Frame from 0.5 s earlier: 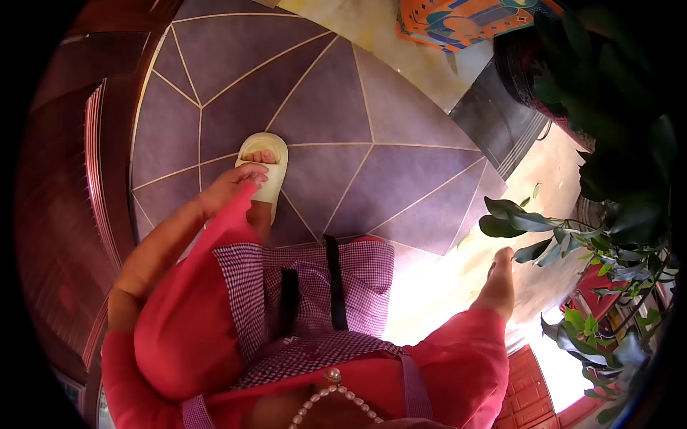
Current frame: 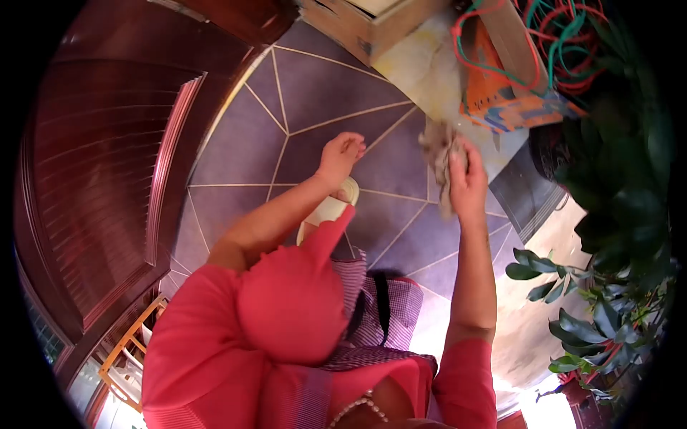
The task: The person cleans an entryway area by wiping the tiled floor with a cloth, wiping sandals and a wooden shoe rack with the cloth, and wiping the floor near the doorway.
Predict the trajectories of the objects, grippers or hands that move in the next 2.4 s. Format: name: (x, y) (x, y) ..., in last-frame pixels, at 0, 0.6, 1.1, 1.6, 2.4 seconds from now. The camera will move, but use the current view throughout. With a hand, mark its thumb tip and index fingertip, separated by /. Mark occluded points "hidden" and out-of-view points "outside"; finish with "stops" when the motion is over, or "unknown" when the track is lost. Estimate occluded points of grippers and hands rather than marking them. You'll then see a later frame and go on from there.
beige cleaning cloth: (438, 159) outside hidden hidden (272, 27)
left hand: (358, 141)/(361, 139) outside outside outside (301, 26)/(306, 26)
right hand: (459, 155)/(467, 140) outside outside outside (280, 46)/(274, 44)

